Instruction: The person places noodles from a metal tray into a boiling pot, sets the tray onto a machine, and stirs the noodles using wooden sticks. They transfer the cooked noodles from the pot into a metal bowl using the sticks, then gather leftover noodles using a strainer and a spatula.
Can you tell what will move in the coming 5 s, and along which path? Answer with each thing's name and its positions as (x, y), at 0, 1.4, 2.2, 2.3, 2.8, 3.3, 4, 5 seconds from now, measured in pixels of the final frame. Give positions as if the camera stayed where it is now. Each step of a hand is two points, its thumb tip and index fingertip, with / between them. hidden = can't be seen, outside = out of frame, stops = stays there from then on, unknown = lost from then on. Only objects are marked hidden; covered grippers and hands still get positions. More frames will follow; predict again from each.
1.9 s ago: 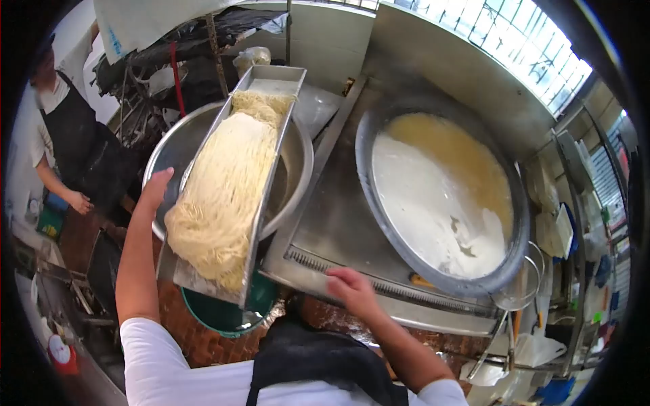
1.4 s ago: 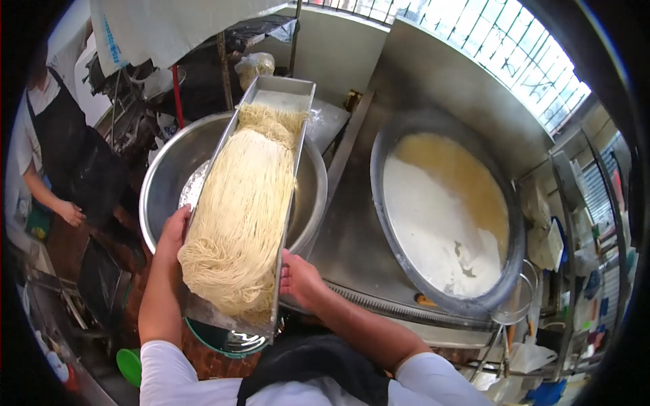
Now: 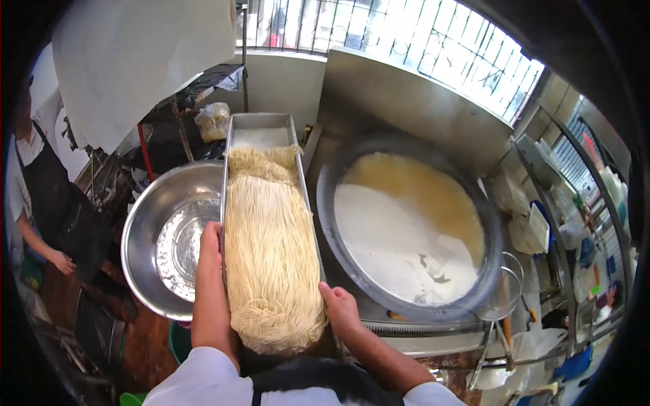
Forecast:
long rectangular metal tray: (269, 231) (365, 251) (364, 250) (363, 250) (365, 252) (362, 241) stops
pile of yellow noodles: (272, 252) (372, 255) (372, 258) (372, 258) (375, 259) (369, 249) (410, 226) (369, 241)
left hand: (218, 223)/(222, 229) (320, 226)/(322, 238) (329, 245)/(330, 259) (329, 245)/(331, 260) (329, 247)/(329, 264) (337, 228)/(352, 193) (435, 141)/(434, 140) (352, 223)/(358, 209)
right hand: (322, 286)/(324, 303) (438, 292)/(437, 300) (451, 295)/(451, 307) (451, 293)/(450, 306) (453, 294)/(451, 302) (394, 292)/(419, 263) (467, 191)/(472, 185) (391, 268)/(407, 253)

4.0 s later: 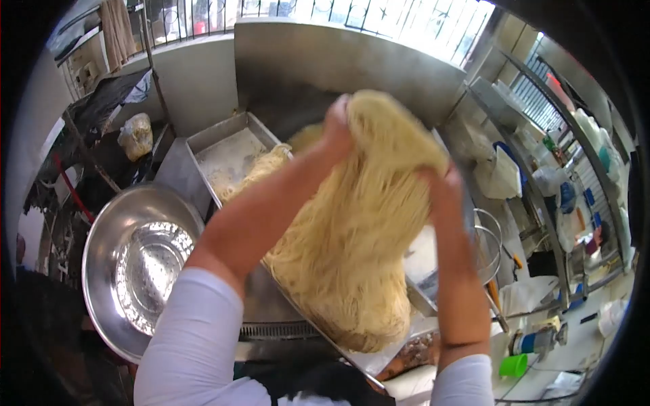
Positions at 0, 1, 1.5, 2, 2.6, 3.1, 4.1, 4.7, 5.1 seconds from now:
pile of yellow noodles: (350, 223) (312, 240) (352, 205) (324, 253) (353, 227) (323, 253) (368, 212) (329, 258) (326, 255)
left hand: (366, 107)/(366, 106) (284, 227)/(288, 207) (359, 105)/(340, 102) (270, 262)/(286, 205) (364, 157)/(362, 140) (281, 212)/(280, 185) (382, 109)/(365, 100) (299, 202)/(285, 208) (352, 244)/(325, 231)
right hand: (420, 168)/(426, 157) (340, 273)/(357, 250) (459, 122)/(453, 124) (347, 322)/(372, 274) (436, 179)/(424, 173) (426, 228)/(425, 218) (466, 125)/(449, 120) (407, 303)/(404, 303) (366, 252)/(351, 253)

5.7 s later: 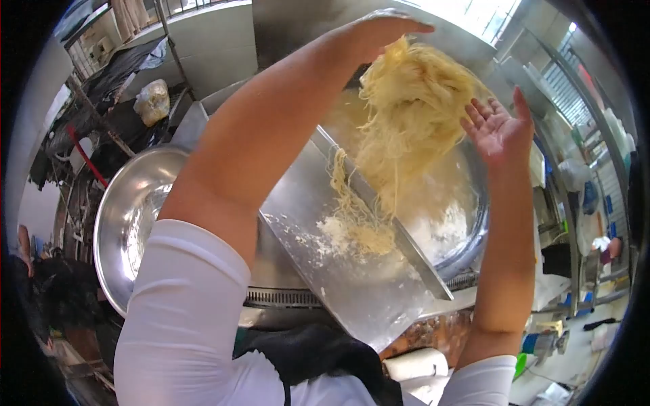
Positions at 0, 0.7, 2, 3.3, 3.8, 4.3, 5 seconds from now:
long rectangular metal tray: (320, 215) (320, 215) (308, 209) (203, 256) (157, 261) (156, 260) (156, 274)
left hand: (435, 35)/(415, 32) (361, 172)/(354, 174) (263, 201)/(267, 190) (149, 282)/(143, 287) (106, 258)/(106, 259) (110, 256)/(111, 256) (97, 244)/(92, 230)
right hand: (511, 94)/(484, 91) (369, 240)/(367, 233) (367, 168)/(370, 166) (252, 219)/(271, 230) (166, 240)/(184, 250) (167, 257)/(183, 258) (350, 332)/(347, 336)

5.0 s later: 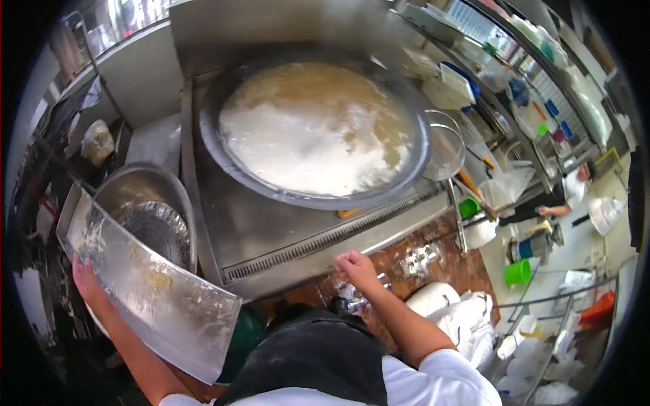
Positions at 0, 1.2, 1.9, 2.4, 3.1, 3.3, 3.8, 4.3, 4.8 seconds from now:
mesh strainer with wooden handle: (418, 178) (413, 177) (432, 177) (448, 187) (439, 183) (435, 182) (433, 179) stops
long wooden stick: (467, 183) (475, 171) (488, 167) (512, 186) (529, 207) (531, 205) (529, 190) (499, 184) (422, 193)
long wooden stick: (471, 181) (478, 169) (492, 165) (516, 183) (533, 203) (535, 201) (533, 186) (505, 177) (507, 167)
left hand: (83, 262)/(75, 254) (338, 222)/(326, 215) (370, 232)/(358, 224) (440, 255)/(427, 260) (429, 232)/(420, 238) (421, 229)/(403, 228) (417, 228)/(399, 226) (486, 247)/(476, 238) (409, 256)/(400, 253)
right hand: (337, 258)/(337, 264) (478, 200)/(480, 193) (493, 199)/(495, 191) (522, 223)/(524, 217) (544, 245)/(546, 237) (549, 251)/(551, 243) (544, 247)/(544, 237) (502, 252)/(501, 238) (513, 219)/(507, 214)

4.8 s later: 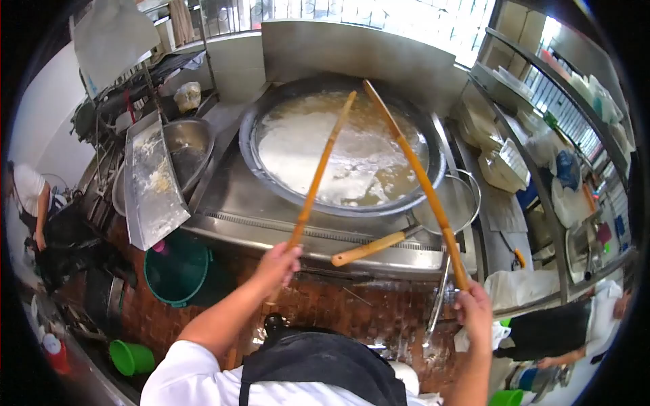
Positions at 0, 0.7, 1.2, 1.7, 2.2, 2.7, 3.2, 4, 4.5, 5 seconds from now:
pile of yellow noodles: hidden hidden hidden (333, 129) (338, 117) hidden hidden hidden hidden hidden
long wooden stick: (316, 185) (237, 165) (230, 165) (247, 121) (304, 129) (297, 147) (270, 165) (202, 132) (223, 127) (301, 113)
long wooden stick: (426, 185) (335, 202) (327, 194) (347, 161) (406, 181) (392, 147) (369, 168) (340, 147) (339, 156) (418, 183)
left hand: (298, 251)/(300, 249) (219, 226)/(225, 220) (199, 222)/(203, 223) (210, 160)/(209, 164) (305, 134)/(303, 135) (302, 151)/(301, 152) (262, 174)/(262, 175) (183, 143)/(183, 142) (214, 132)/(214, 134) (298, 117)/(298, 117)
right hand: (463, 294)/(459, 284) (397, 232)/(396, 216) (332, 208)/(336, 206) (349, 168)/(351, 168) (466, 212)/(462, 210) (400, 154)/(402, 157) (379, 184)/(381, 181) (384, 159)/(386, 157) (344, 163)/(348, 166) (486, 216)/(483, 215)

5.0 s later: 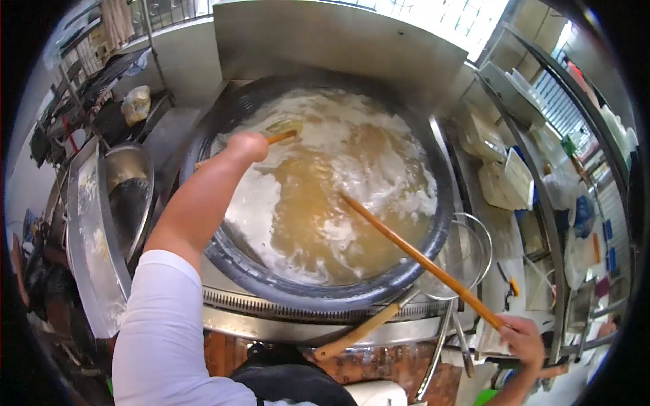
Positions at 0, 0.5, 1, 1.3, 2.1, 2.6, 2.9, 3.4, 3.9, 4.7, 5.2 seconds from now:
pile of yellow noodles: hidden hidden (342, 176) (319, 200) hidden hidden hidden (255, 237) (284, 195) (310, 159) hidden
long wooden stick: (259, 144) (277, 177) (247, 203) (230, 220) (140, 259) (202, 219) (240, 225) (162, 246) (103, 232) (256, 143) (285, 177)
long wooden stick: (427, 264) (400, 217) (420, 253) (453, 275) (347, 188) (451, 273) (419, 277) (402, 300) (335, 258) (428, 254) (400, 205)
left hand: (255, 153)/(256, 149) (277, 184)/(274, 183) (248, 213)/(248, 210) (225, 229)/(226, 227) (118, 284)/(119, 272) (203, 230)/(204, 225) (246, 234)/(246, 231) (147, 262)/(149, 251) (86, 256)/(87, 246) (264, 148)/(264, 145) (292, 185)/(290, 183)
right hand: (504, 330)/(500, 321) (413, 233)/(413, 229) (465, 302)/(462, 285) (534, 357)/(543, 331) (358, 208)/(360, 205) (529, 334)/(525, 323) (451, 303)/(454, 295) (470, 349)/(468, 333) (379, 283)/(380, 275) (512, 322)/(507, 312) (411, 220)/(410, 218)

